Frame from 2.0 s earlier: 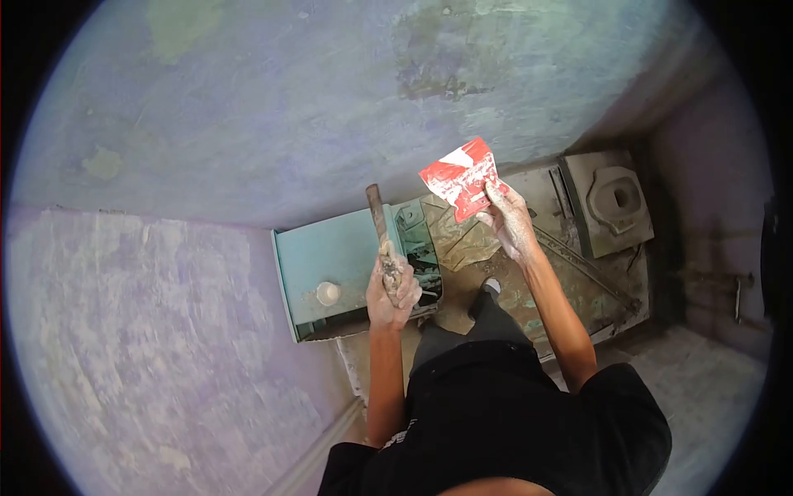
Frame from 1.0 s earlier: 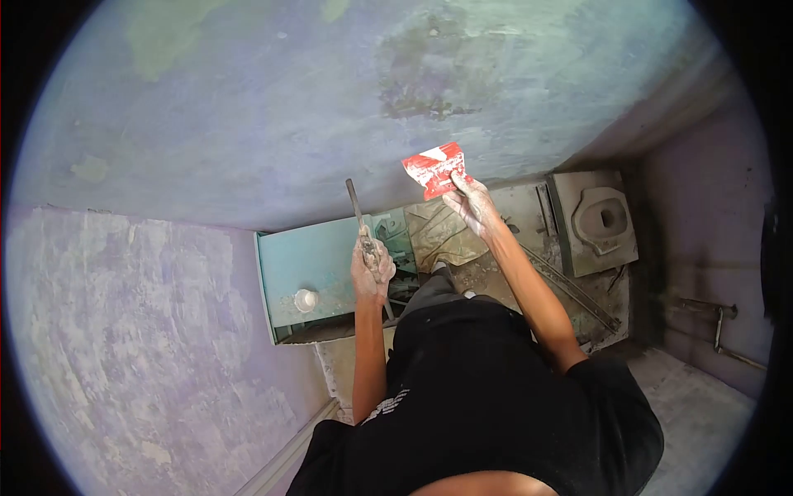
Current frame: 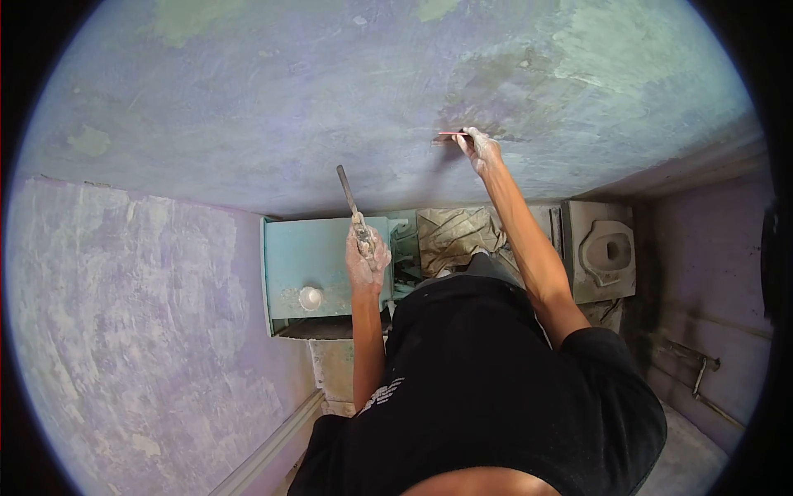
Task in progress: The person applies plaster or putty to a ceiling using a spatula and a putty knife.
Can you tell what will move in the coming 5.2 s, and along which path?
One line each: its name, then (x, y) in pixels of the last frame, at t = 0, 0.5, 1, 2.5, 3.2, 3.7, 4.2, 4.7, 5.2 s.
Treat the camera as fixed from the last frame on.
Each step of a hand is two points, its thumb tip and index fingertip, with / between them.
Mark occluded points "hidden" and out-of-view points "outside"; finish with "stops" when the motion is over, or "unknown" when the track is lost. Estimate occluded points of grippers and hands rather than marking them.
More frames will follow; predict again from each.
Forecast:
red plastic spatula: (452, 134) (459, 166) (456, 147) (467, 149) (447, 127) (438, 160) (425, 139) (431, 173) (422, 141)
metal putty knife: (356, 215) (342, 220) (339, 229) (344, 234) (345, 234) (346, 234) (333, 246) stops
left hand: (350, 228)/(371, 238) (336, 231)/(358, 238) (332, 242)/(354, 252) (339, 247)/(360, 254) (341, 248)/(358, 254) (341, 248)/(360, 257) (330, 260)/(349, 267) (327, 258)/(346, 263) (333, 262)/(351, 266)
right hand: (465, 128)/(463, 131) (471, 168)/(468, 167) (466, 147)/(465, 146) (479, 145)/(476, 146) (461, 137)/(454, 137) (451, 164)/(444, 163) (438, 132)/(438, 135) (441, 174)/(437, 176) (428, 147)/(427, 146)

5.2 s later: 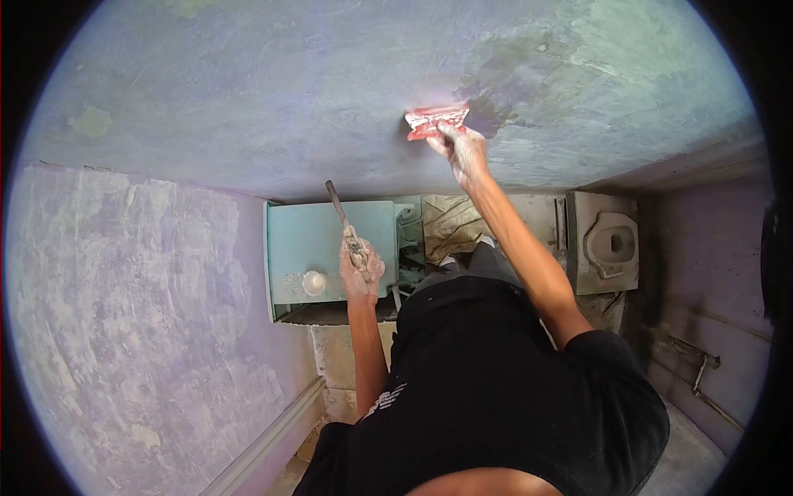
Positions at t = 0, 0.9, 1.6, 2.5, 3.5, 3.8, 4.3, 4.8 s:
red plastic spatula: (436, 120) (465, 108) (447, 85) (460, 95) (452, 102) (463, 122) (475, 134) (485, 129)
metal putty knife: (346, 227) (351, 215) (353, 213) (350, 222) (360, 219) (380, 195) (413, 177) (431, 178)
left hand: (343, 242)/(362, 245) (346, 231)/(365, 236) (347, 227)/(366, 233) (345, 238)/(364, 243) (347, 229)/(370, 241) (360, 212)/(384, 229) (394, 200)/(397, 219) (412, 201)/(411, 216)
right hand: (442, 126)/(440, 126) (482, 121)/(474, 118) (468, 75)/(464, 78) (475, 92)/(467, 94) (480, 122)/(470, 108) (496, 139)/(483, 126) (501, 152)/(489, 134) (510, 142)/(499, 126)

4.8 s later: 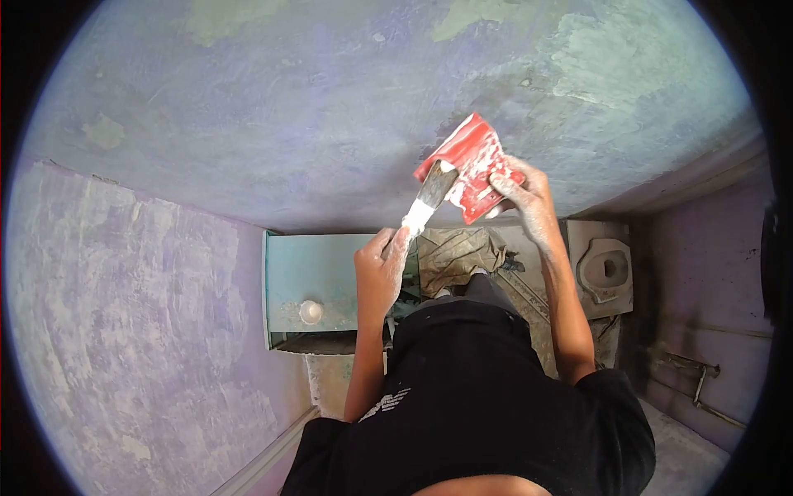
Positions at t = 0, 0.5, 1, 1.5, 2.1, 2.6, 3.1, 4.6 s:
red plastic spatula: (472, 164) (477, 173) (465, 205) (456, 204) (455, 214) (472, 197) (487, 191) (499, 207)
metal putty knife: (423, 210) (436, 211) (439, 204) (421, 202) (421, 210) (420, 219) (422, 228) (444, 255)
left hand: (405, 231)/(404, 246) (417, 233)/(413, 245) (424, 223)/(417, 237) (405, 220)/(402, 237) (405, 228)/(405, 242) (405, 238)/(407, 255) (405, 246)/(404, 266) (422, 264)/(418, 246)
right hand: (495, 174)/(485, 160) (490, 183)/(481, 171) (478, 207)/(472, 191) (472, 209)/(467, 194) (476, 221)/(471, 204) (495, 215)/(489, 198) (512, 208)/(506, 196) (533, 209)/(509, 198)

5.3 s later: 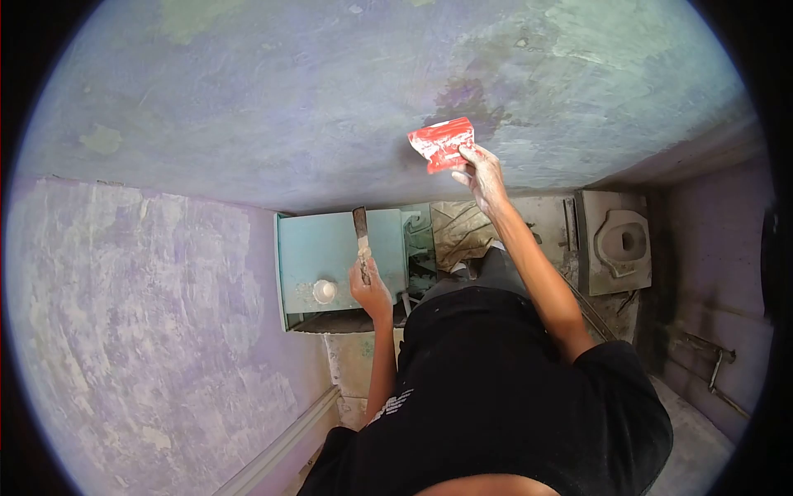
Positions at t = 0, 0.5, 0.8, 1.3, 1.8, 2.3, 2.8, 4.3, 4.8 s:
red plastic spatula: (444, 143) (419, 95) (426, 143) (425, 133) (409, 88) (422, 111) (426, 120) (432, 81) (475, 125)
metal putty knife: (363, 246) (351, 249) (347, 251) (344, 251) (341, 246) (348, 228) (354, 227) (348, 241) (361, 242)
left hand: (371, 258)/(366, 257) (359, 262)/(355, 261) (354, 265)/(351, 263) (352, 264)/(349, 264) (349, 261)/(346, 261) (356, 244)/(353, 244) (361, 245)/(361, 245) (355, 258)/(355, 259) (365, 260)/(365, 257)
right hand: (464, 148)/(458, 146) (448, 83)/(440, 86) (443, 144)/(440, 144) (441, 135)/(436, 134) (435, 82)/(430, 83) (441, 105)/(437, 105) (448, 121)/(438, 120) (459, 65)/(450, 70) (506, 136)/(496, 124)

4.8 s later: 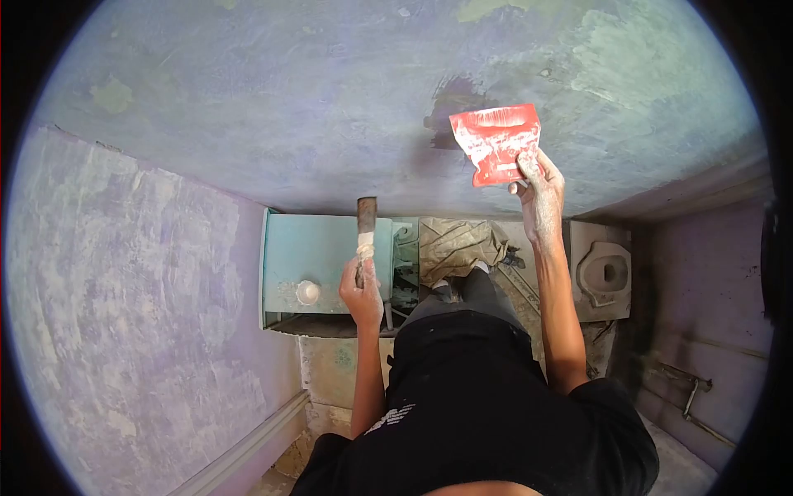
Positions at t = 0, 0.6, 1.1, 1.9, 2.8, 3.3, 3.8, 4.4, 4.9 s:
red plastic spatula: (498, 141) (507, 169) (486, 187) (493, 156) (496, 164) (522, 174) (521, 172) (496, 201) (515, 190)
metal putty knife: (365, 242) (425, 211) (426, 206) (435, 195) (457, 199) (455, 200) (451, 201) (429, 206) (431, 217)
left hand: (368, 261)/(366, 258) (410, 235)/(413, 236) (420, 224)/(423, 224) (426, 216)/(431, 219) (444, 214)/(449, 225) (441, 218)/(444, 232) (440, 223)/(443, 228) (431, 220)/(426, 195) (419, 230)/(417, 210)
right hand: (526, 155)/(517, 143) (538, 188)/(528, 170) (533, 231)/(509, 195) (510, 171)/(506, 155) (518, 189)/(513, 168) (541, 188)/(535, 176) (537, 186)/(536, 176) (532, 192)/(513, 185) (545, 188)/(525, 180)

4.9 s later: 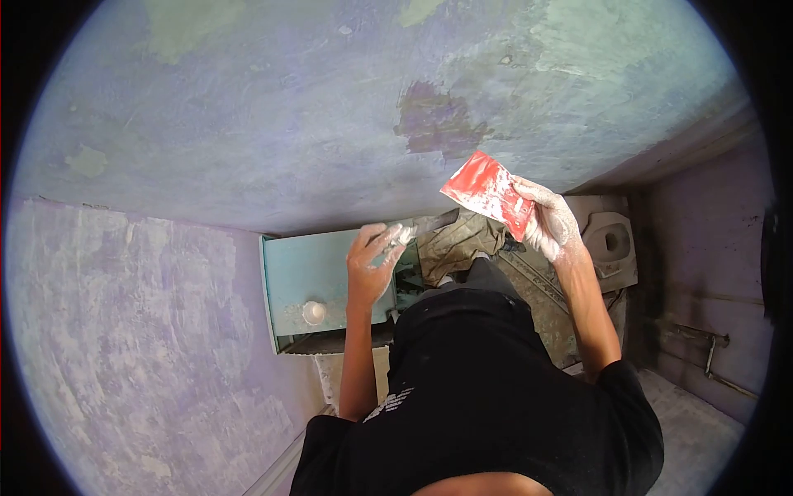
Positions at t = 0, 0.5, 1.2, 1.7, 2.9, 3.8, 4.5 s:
red plastic spatula: (489, 192) (503, 148) (517, 74) (495, 227) (301, 457) (267, 366) (280, 331)
metal putty knife: (411, 232) (398, 234) (405, 256) (414, 329) (307, 465) (250, 406) (238, 353)
left hand: (401, 247)/(395, 228) (401, 252)/(391, 242) (405, 274)/(397, 264) (421, 350)/(412, 346) (313, 473)/(321, 468) (253, 417)/(261, 415) (236, 361)/(243, 363)
right hand: (520, 185)/(499, 179) (531, 153)/(524, 147) (556, 75)/(545, 75) (515, 237)/(511, 224) (323, 452)/(302, 458) (275, 368)/(273, 362) (287, 337)/(290, 332)

